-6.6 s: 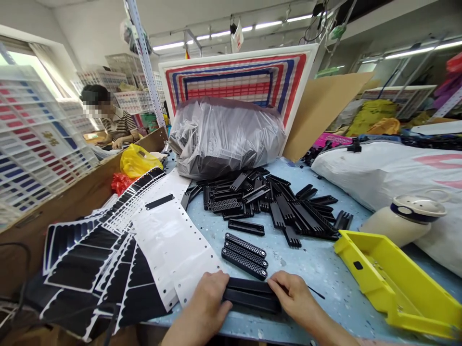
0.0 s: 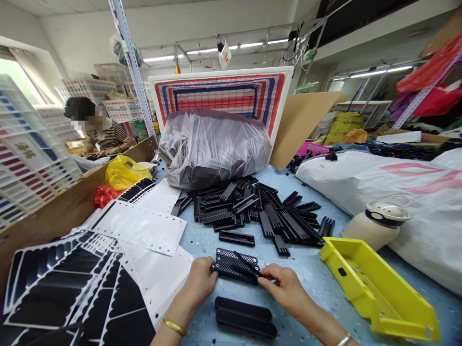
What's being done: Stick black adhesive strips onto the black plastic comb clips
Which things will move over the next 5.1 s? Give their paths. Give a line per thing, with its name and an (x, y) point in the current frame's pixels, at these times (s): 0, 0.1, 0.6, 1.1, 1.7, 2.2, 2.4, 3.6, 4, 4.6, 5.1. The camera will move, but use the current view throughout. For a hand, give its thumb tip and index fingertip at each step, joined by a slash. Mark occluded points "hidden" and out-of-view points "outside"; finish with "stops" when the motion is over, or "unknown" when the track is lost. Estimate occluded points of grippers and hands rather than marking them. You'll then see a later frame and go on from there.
black adhesive strip: (248, 265) (247, 269) (240, 285) (234, 283) stops
perforated black comb clip: (235, 274) (236, 278) (238, 287) stops
left hand: (212, 274)/(218, 273) (214, 278)/(219, 279) (216, 288)/(220, 271) (217, 284)/(222, 276) (217, 284)/(222, 278) (218, 274)/(222, 275) (219, 274)/(221, 275) (219, 286)/(222, 279) stops
right hand: (260, 277)/(257, 282) (259, 280)/(257, 285) (259, 289)/(255, 295) (254, 290)/(253, 298) stops

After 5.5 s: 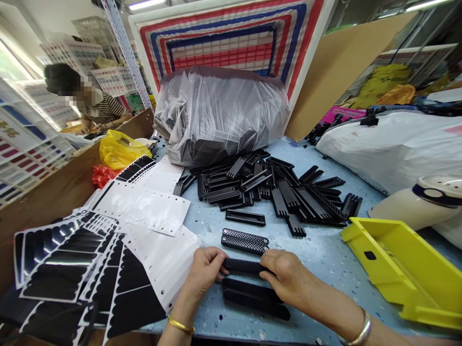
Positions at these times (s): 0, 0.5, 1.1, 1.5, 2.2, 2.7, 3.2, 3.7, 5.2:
black adhesive strip: (243, 266) (244, 266) (246, 268) (246, 268) (249, 268) (253, 269) (250, 267) (255, 269) (250, 266)
perforated black comb clip: (243, 269) (244, 269) (246, 271) (246, 270) (249, 271) (253, 273) (250, 272) (255, 274) (250, 269)
thin black pick tool: hidden hidden hidden (324, 287) (324, 287) (324, 287) (324, 287) (324, 287) (307, 274)
left hand: (228, 254)/(229, 261) (229, 254)/(230, 261) (232, 258)/(231, 263) (232, 258)/(230, 264) (234, 259)/(231, 265) (233, 259)/(230, 265) (235, 266)/(231, 268) (234, 266)/(231, 268) (221, 268)/(228, 258)
right hand: (265, 271)/(263, 278) (264, 271)/(263, 277) (261, 274)/(259, 276) (261, 273)/(256, 273) (271, 265)/(261, 266) (263, 277)/(268, 269) (260, 263)/(269, 271) (280, 258)/(270, 251) (306, 266)/(306, 265)

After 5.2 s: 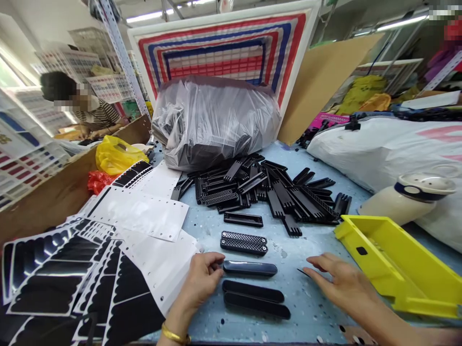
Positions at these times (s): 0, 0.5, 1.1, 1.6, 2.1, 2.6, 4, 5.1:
black adhesive strip: (250, 267) (267, 270) (249, 272) stops
perforated black comb clip: (250, 270) (267, 272) (249, 273) stops
thin black pick tool: (305, 273) (307, 270) (288, 280) (284, 275) (282, 277) hidden hidden hidden
left hand: (221, 271)/(227, 260) (264, 275)/(269, 273) (265, 277)/(271, 283) (265, 279)/(270, 284) (265, 279)/(270, 285) (265, 278)/(269, 285) (266, 278)/(269, 284) (267, 277)/(270, 280)
right hand: (304, 265)/(304, 265) (311, 268)/(309, 282) (299, 281)/(290, 293) (293, 276)/(290, 293) (292, 278)/(290, 297) (290, 280)/(283, 288) (287, 279)/(283, 288) (282, 280)/(281, 282)

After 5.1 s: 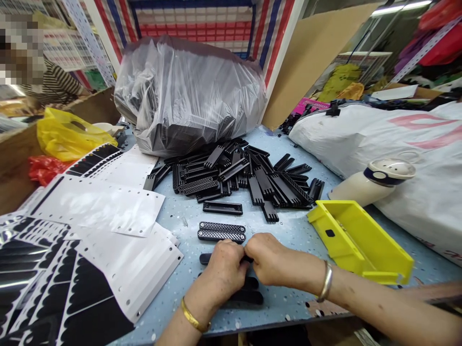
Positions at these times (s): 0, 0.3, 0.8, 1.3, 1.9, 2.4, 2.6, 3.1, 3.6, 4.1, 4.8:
thin black pick tool: hidden hidden (253, 260) (254, 261) (275, 257) hidden hidden hidden hidden hidden hidden
left hand: (243, 262)/(246, 265) (244, 262)/(245, 268) (246, 262)/(256, 265) (244, 262)/(254, 260) (244, 263)/(252, 258) (242, 262)/(251, 260) (242, 263)/(252, 260) stops
right hand: (258, 264)/(256, 267) (259, 264)/(260, 270) (252, 259)/(256, 268) (253, 259)/(255, 268) (279, 251)/(273, 254) (254, 259)/(247, 259) (251, 257)/(249, 262) (248, 257)/(250, 253) (248, 258)/(252, 255) (248, 261)/(252, 255) (242, 255)/(251, 256)

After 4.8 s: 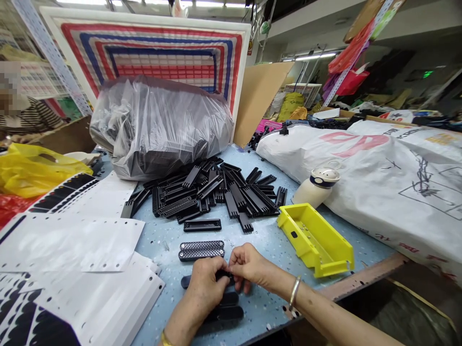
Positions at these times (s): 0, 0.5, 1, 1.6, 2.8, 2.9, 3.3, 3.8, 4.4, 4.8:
black adhesive strip: (208, 281) (208, 280) (208, 280) (214, 277) (204, 282) (204, 282) (203, 284) (198, 285) (197, 288) (210, 273)
left hand: (223, 278)/(231, 277) (222, 279)/(230, 277) (223, 278)/(231, 276) (219, 283)/(225, 257) (187, 298)/(188, 296) (187, 297)/(188, 296) (188, 295)/(186, 298) (188, 294)/(189, 293) (189, 292)/(190, 291) (177, 292)/(184, 271)
right hand: (221, 269)/(230, 269) (229, 271)/(230, 269) (224, 272)/(229, 268) (227, 272)/(232, 274) (221, 276)/(232, 282) (220, 278)/(231, 285) (213, 284)/(227, 294) (206, 287)/(219, 304) (203, 283)/(221, 303) (228, 267)/(243, 289)

